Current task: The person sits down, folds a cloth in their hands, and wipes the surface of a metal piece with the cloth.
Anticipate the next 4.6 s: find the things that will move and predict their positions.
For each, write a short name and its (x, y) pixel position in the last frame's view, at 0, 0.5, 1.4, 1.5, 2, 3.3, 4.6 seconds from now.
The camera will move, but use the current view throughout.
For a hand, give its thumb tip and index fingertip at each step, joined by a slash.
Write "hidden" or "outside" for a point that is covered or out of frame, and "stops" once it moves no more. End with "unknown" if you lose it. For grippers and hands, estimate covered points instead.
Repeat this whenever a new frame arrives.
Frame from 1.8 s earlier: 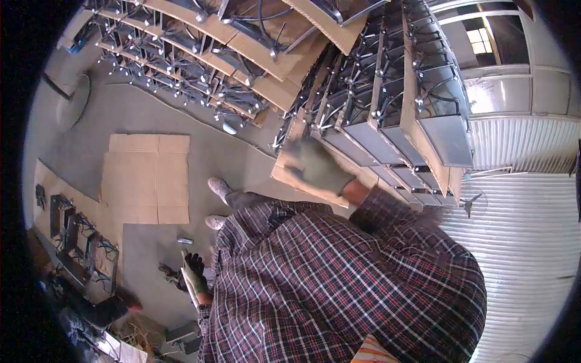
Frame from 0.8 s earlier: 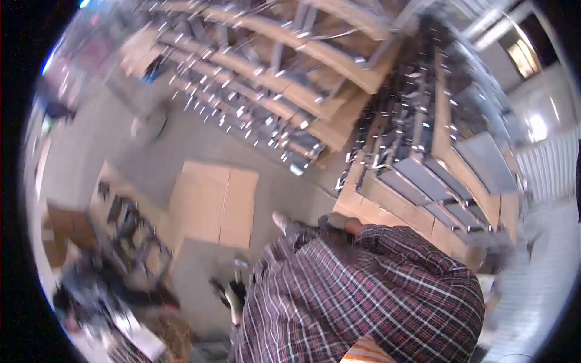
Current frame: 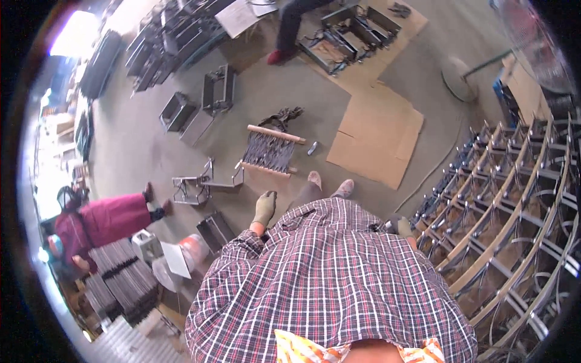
grey cloth rag: (281, 119) (281, 119) (281, 119) (281, 119) hidden (392, 97) (424, 29)
small wooden stool with woven seat: (271, 152) (271, 152) (271, 152) (271, 152) (271, 152) (398, 86) (414, 58)
left hand: (273, 194)/(275, 194) (279, 192)/(283, 193) (311, 185)/(307, 183) (401, 135)/(399, 132) (501, 73)/(496, 74) (405, 96)/(404, 96) (413, 31)/(408, 31)
right hand: (389, 219)/(388, 216) (387, 216)/(385, 211) (442, 181)/(439, 178) (487, 140)/(484, 140) (505, 131)/(501, 132) (397, 103)/(400, 102) (433, 30)/(427, 29)

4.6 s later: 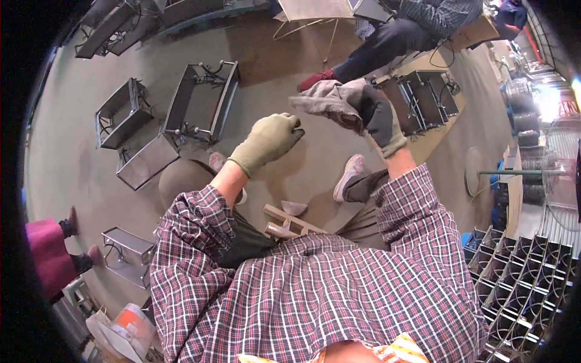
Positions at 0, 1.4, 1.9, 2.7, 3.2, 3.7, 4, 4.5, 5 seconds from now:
grey cloth rag: (332, 103) (303, 114) (337, 115) (379, 96) (394, 100) (375, 109) (359, 112) (302, 108) (307, 114)
left hand: (298, 134)/(290, 128) (280, 88)/(288, 82) (258, 98)/(264, 102) (277, 122)/(281, 117) (269, 119)/(271, 114) (298, 117)/(314, 118) (275, 112)/(299, 115) (250, 101)/(255, 92) (236, 92)/(244, 90)
right hand: (366, 90)/(347, 90) (314, 124)/(298, 116) (359, 109)/(350, 98) (439, 97)/(429, 82) (413, 99)/(425, 86) (395, 105)/(405, 90) (425, 80)/(408, 68) (348, 100)/(341, 89) (357, 112)/(354, 90)

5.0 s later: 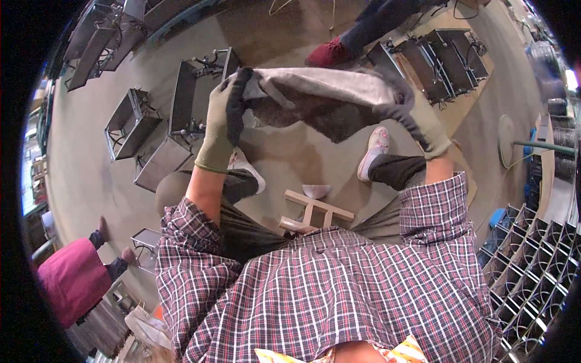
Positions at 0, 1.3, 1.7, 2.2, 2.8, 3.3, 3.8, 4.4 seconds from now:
grey cloth rag: (322, 98) (231, 120) (243, 103) (308, 137) (296, 122) (291, 134) (257, 106) (340, 85)
left hand: (244, 75)/(253, 73) (167, 101)/(184, 80) (206, 79)/(233, 63) (214, 88)/(211, 89) (271, 113)/(249, 91) (244, 102)/(253, 108) (244, 89)/(252, 91) (297, 128)/(296, 114)
right hand: (380, 102)/(378, 76) (287, 187)/(278, 177) (303, 121)/(322, 69) (330, 147)/(316, 131) (322, 127)/(311, 108) (328, 120)/(311, 112) (319, 108)/(309, 113) (372, 70)/(362, 60)

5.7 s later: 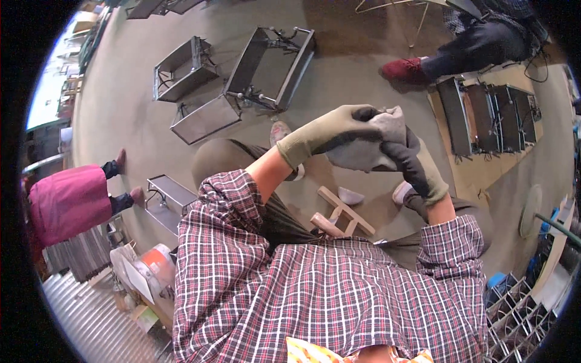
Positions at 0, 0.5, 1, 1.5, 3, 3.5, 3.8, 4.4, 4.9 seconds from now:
grey cloth rag: (370, 141) (354, 161) (335, 172) (299, 116) (346, 61) (491, 136) (498, 177) (473, 225) (485, 262)
metal shelf rack: (206, 119) (206, 119) (206, 119) (206, 119) (131, 65) outside (416, 79) (410, 146) (426, 149)
left hand: (377, 136)/(383, 118) (327, 132)/(330, 136) (157, 123)/(172, 107) (154, 98)/(145, 91) (93, 95)/(98, 87) outside (438, 66)/(444, 59) (416, 191)/(424, 203) (443, 178)/(440, 166)
right hand: (387, 146)/(383, 123) (364, 167)/(361, 141) (335, 176)/(336, 154) (299, 117)/(313, 111) (363, 63)/(360, 52) (500, 187)/(523, 158) (500, 207)/(511, 194) (485, 238)/(486, 226) (490, 267)/(492, 267)

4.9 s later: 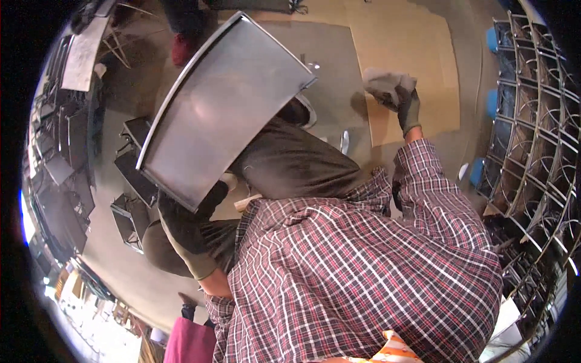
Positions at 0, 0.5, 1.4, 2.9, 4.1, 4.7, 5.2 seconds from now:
grey cloth rag: (387, 88) (299, 155) stops
metal shelf rack: (222, 109) (222, 132) (181, 170) (172, 178) (180, 183) (186, 141) (180, 155)
small pale wiping pad: hidden hidden (234, 144) (197, 147) (190, 169) (219, 114) (204, 119)
left hand: (165, 202)/(166, 187) (203, 222)/(184, 211) (146, 243)/(152, 229) (133, 252)/(144, 239) (142, 245)/(154, 236) (145, 205)/(155, 195) (139, 213)/(151, 204)
right hand: (397, 86)/(401, 79) (352, 139)/(355, 140) (175, 213)/(160, 200) (146, 224)/(145, 203) (166, 219)/(157, 215) (184, 155)/(176, 148) (172, 161)/(163, 156)

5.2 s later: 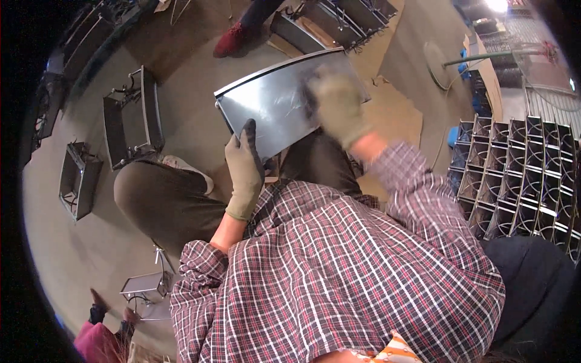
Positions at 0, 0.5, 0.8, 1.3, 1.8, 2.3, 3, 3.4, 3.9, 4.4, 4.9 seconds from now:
metal shelf rack: (289, 102) (285, 101) (282, 110) (279, 106) (277, 105) (283, 113) (281, 113) (277, 123) (241, 126) (323, 144) (331, 122)
small pale wiping pad: (313, 86) (321, 65) (334, 72) (333, 71) (323, 93) (309, 109) (339, 95) (312, 124) (285, 119) hidden hidden
left hand: (250, 122)/(257, 124) (249, 122)/(255, 125) (246, 132)/(254, 135) (244, 127)/(253, 129) (241, 132)/(248, 128) (248, 129)/(255, 132) (249, 135)/(255, 133) (243, 143)/(248, 141) (208, 160)/(215, 158) (298, 181)/(307, 181) (287, 175)/(297, 171)
right hand: (318, 95)/(307, 87) (318, 83)/(309, 75) (325, 89)/(315, 82) (324, 86)/(320, 84) (334, 84)/(330, 81) (327, 106)/(320, 100) (342, 105)/(335, 99) (333, 124)/(321, 118) (301, 123)/(292, 120) (417, 124)/(402, 150) (421, 116)/(402, 135)

